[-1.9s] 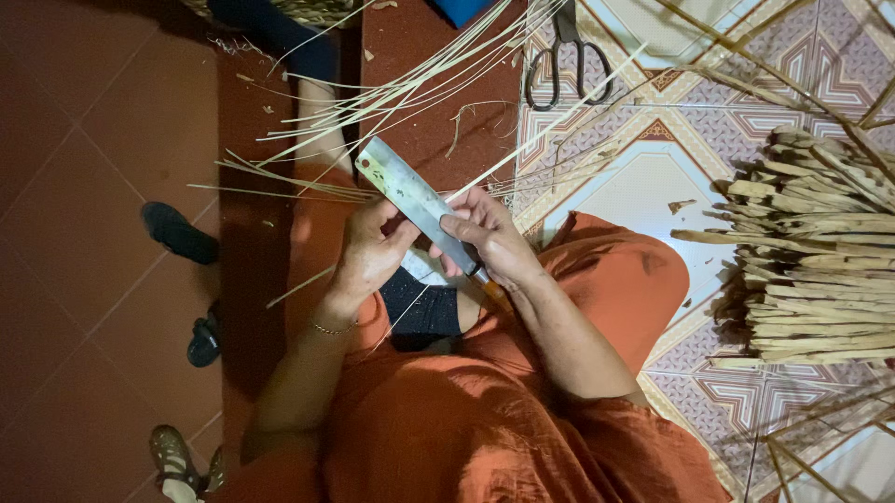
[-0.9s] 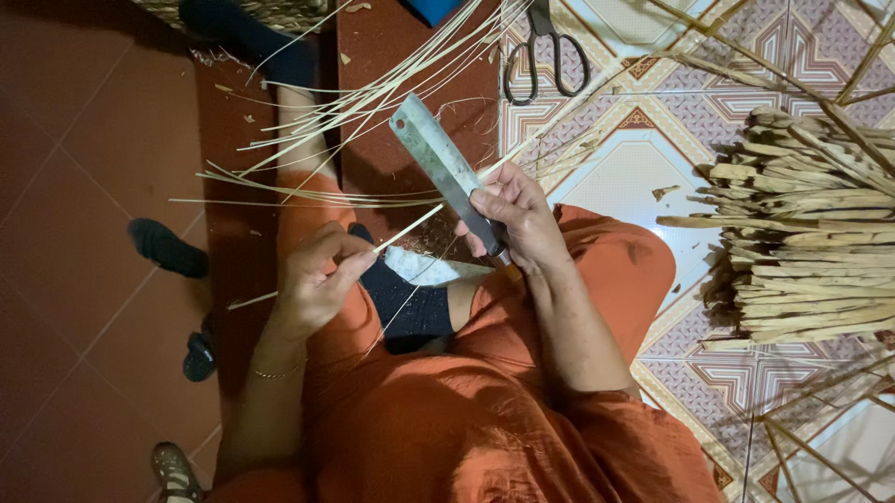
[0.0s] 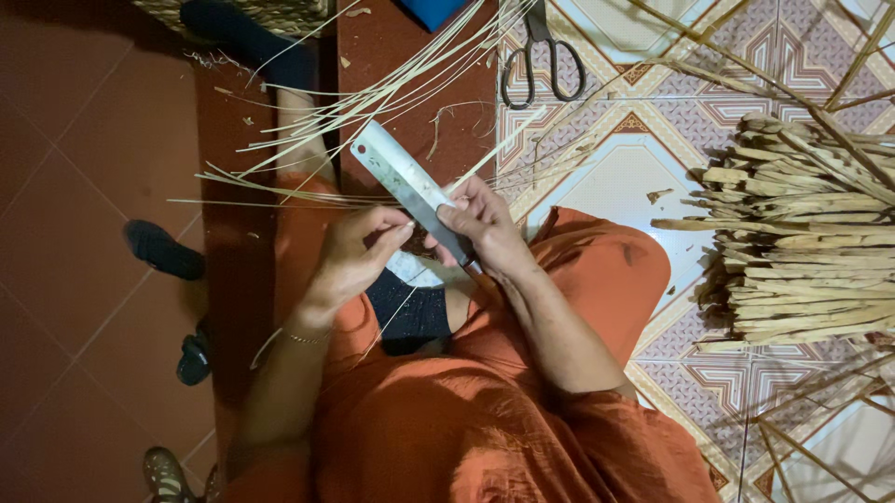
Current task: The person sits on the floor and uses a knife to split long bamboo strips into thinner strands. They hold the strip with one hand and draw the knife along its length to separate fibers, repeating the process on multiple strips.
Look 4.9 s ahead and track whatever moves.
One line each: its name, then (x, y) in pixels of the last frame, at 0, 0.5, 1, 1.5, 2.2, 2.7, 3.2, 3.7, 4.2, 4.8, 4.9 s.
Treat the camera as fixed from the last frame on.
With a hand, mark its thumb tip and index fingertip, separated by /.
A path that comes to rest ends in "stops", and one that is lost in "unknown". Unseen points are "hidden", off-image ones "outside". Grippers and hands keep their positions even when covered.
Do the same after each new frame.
cleaver knife with wooden handle: (427, 210) (461, 181) (516, 158) (429, 210) (459, 184) (429, 207) (451, 189) (475, 174) (455, 179) (447, 190) (463, 183)
long thin bamboo strip: (411, 224) (396, 234) (377, 245) (406, 212) (486, 166) (460, 179) (474, 177) (449, 196) (430, 205) (423, 212) (424, 212)
left hand: (407, 229)/(407, 222) (389, 243)/(389, 243) (370, 255)/(371, 251) (402, 211)/(399, 220) (398, 222)/(397, 225) (407, 219)/(408, 215) (388, 238)/(388, 236) (368, 248)/(369, 242) (389, 234)/(394, 230) (395, 234)/(393, 237) (388, 239)/(385, 238)
right hand: (444, 206)/(446, 202) (477, 188)/(479, 182) (526, 161)/(526, 156) (447, 203)/(439, 188) (477, 190)/(478, 179) (447, 207)/(441, 193) (468, 195)/(466, 183) (491, 181)/(496, 175) (471, 186)/(472, 177) (468, 195)/(467, 185) (475, 191)/(474, 183)

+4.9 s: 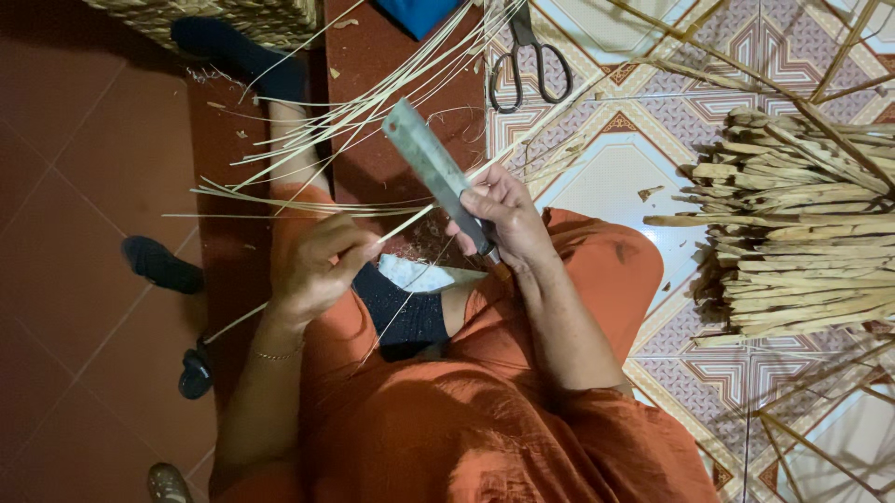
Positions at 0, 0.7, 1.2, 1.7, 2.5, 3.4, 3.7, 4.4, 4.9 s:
cleaver knife with wooden handle: (450, 189) (472, 167) (419, 212) (462, 176) (424, 207) (425, 201) (453, 183) (414, 211) (410, 212)
long thin bamboo strip: (413, 219) (388, 228) (394, 227) (374, 245) (394, 221) (453, 185) (478, 172) (347, 230) (374, 225)
left hand: (377, 247)/(375, 247) (333, 263)/(334, 260) (403, 226)/(402, 235) (374, 246)/(376, 246) (385, 229)/(386, 231) (389, 234)/(394, 239) (365, 247)/(372, 257) (383, 216)/(379, 216) (393, 214)/(393, 210)
right hand: (462, 196)/(461, 188) (486, 176)/(490, 171) (438, 213)/(434, 202) (477, 183)/(482, 176) (442, 202)/(438, 196) (445, 205)/(440, 195) (471, 194)/(471, 185) (430, 211)/(420, 194) (427, 211)/(423, 199)

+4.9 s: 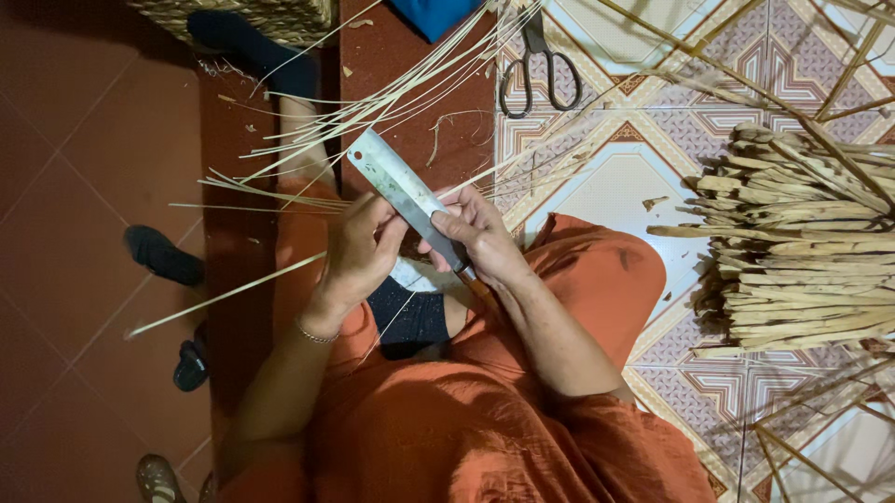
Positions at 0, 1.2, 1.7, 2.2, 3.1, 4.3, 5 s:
cleaver knife with wooden handle: (421, 212) (468, 177) (460, 184) (490, 173) (522, 158) (537, 157) (485, 191)
long thin bamboo strip: (385, 224) (381, 234) (411, 224) (406, 231) (371, 244) (324, 179) (131, 164)
left hand: (404, 213)/(405, 209) (372, 244)/(375, 238) (398, 233)/(398, 241) (370, 256)/(373, 254) (325, 269)/(327, 266) (441, 250)/(442, 239) (318, 144)/(330, 124)
right hand: (438, 213)/(434, 201) (484, 186)/(489, 180) (474, 196)/(472, 189) (501, 184)/(504, 180) (536, 171)/(541, 163) (546, 148)/(544, 111) (489, 167)/(478, 140)

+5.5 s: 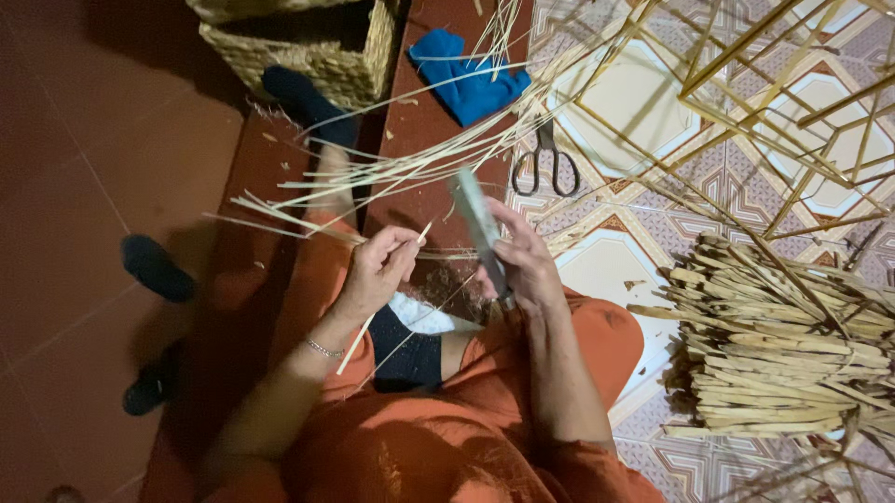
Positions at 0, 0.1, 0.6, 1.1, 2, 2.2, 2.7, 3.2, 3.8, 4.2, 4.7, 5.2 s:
cleaver knife with wooden handle: (488, 249) (455, 243) (396, 237) (384, 265) (401, 238) (384, 260) (388, 259) (414, 238) (444, 216) (449, 210) (451, 207) (513, 195)
long thin bamboo strip: (385, 293) (421, 244) (430, 192) (429, 208) (438, 209) (435, 202) (436, 212) (441, 214) (462, 202) (464, 201) (418, 233) (429, 200)
left hand: (415, 246)/(421, 245) (412, 250)/(419, 250) (361, 269)/(362, 266) (366, 288)/(367, 287) (345, 307)/(345, 301) (365, 282)/(366, 275) (357, 304)/(364, 304) (337, 325)/(344, 328) (298, 343)/(302, 350) (287, 334)/(291, 341) (355, 277)/(349, 265) (257, 282)/(209, 249)
right hand: (494, 242)/(483, 204) (466, 238)/(456, 209) (407, 233)/(401, 223) (398, 257)/(394, 251) (418, 237)/(417, 231) (397, 257)/(394, 251) (402, 257)/(398, 251) (428, 234)/(425, 231) (459, 214)/(459, 209) (462, 211)/(464, 208) (463, 216)/(465, 215) (521, 190)/(524, 189)

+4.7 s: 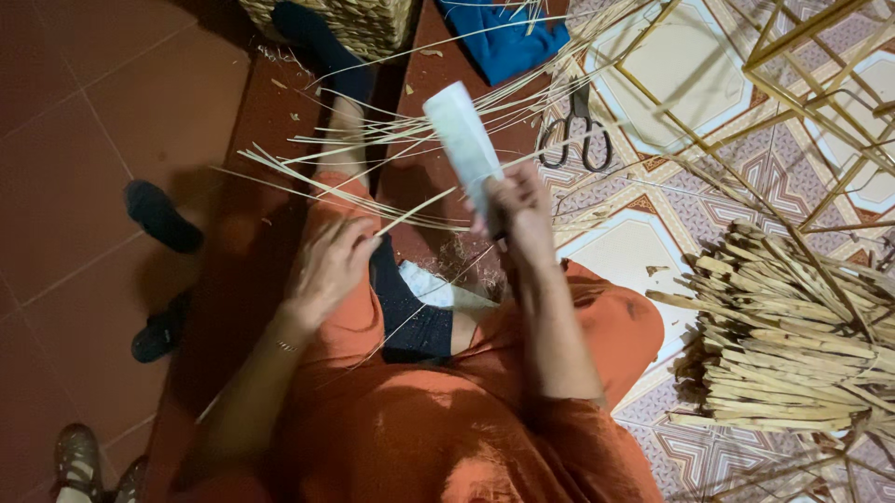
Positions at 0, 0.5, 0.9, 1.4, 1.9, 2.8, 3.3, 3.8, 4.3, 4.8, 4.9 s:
cleaver knife with wooden handle: (480, 173) (547, 163) (441, 193) (435, 205) (479, 182) (618, 170) (442, 208) (475, 192) (430, 213) (472, 189) (470, 188)
long thin bamboo strip: (441, 198) (455, 163) (403, 219) (407, 226) (383, 245) (355, 219) (459, 184) (493, 180) (465, 187) (493, 176) (491, 176)
left hand: (372, 241)/(367, 228) (271, 241)/(223, 203) (406, 219)/(400, 200) (405, 233)/(407, 231) (367, 256)/(365, 260) (329, 246)/(333, 248) (410, 213)/(410, 221) (388, 238)/(394, 235) (395, 238)/(399, 231) (367, 261)/(373, 261) (361, 261)/(368, 262)
right hand: (492, 183)/(493, 183) (556, 159)/(560, 158) (458, 196)/(458, 193) (452, 207)/(449, 201) (494, 184)/(495, 181) (636, 159)/(630, 160) (457, 205)/(455, 197) (487, 190)/(477, 178) (447, 212)/(444, 205) (486, 193)/(486, 185) (488, 193)/(490, 185)

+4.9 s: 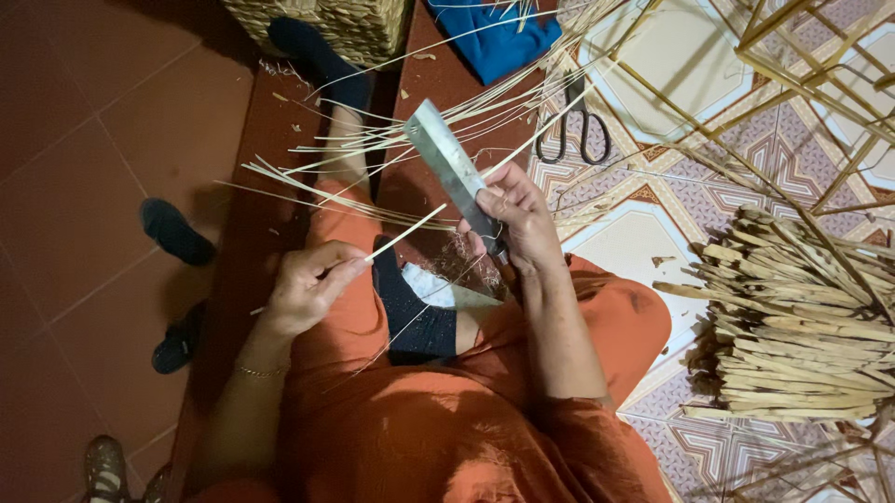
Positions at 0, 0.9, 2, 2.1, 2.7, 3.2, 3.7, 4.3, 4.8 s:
cleaver knife with wooden handle: (464, 189) (408, 228) (405, 229) (421, 214) (483, 179) (498, 170) (592, 157) (503, 164) (453, 194)
long thin bamboo strip: (485, 176) (438, 201) (433, 204) (440, 200) (403, 240) (390, 251) (366, 220) (470, 186) (471, 172)
left hand: (360, 265)/(366, 266) (381, 245)/(384, 243) (392, 248)/(402, 242) (390, 251)/(395, 245) (356, 275)/(362, 272) (336, 287)/(345, 283) (323, 268)/(329, 264) (381, 222)/(395, 223) (374, 241)/(377, 239)
right hand: (483, 193)/(484, 184) (428, 221)/(420, 215) (422, 227)/(423, 221) (438, 217)/(437, 211) (495, 185)/(501, 179) (515, 180)/(524, 173) (605, 158)/(605, 153) (513, 167)/(509, 162) (470, 197)/(458, 184)

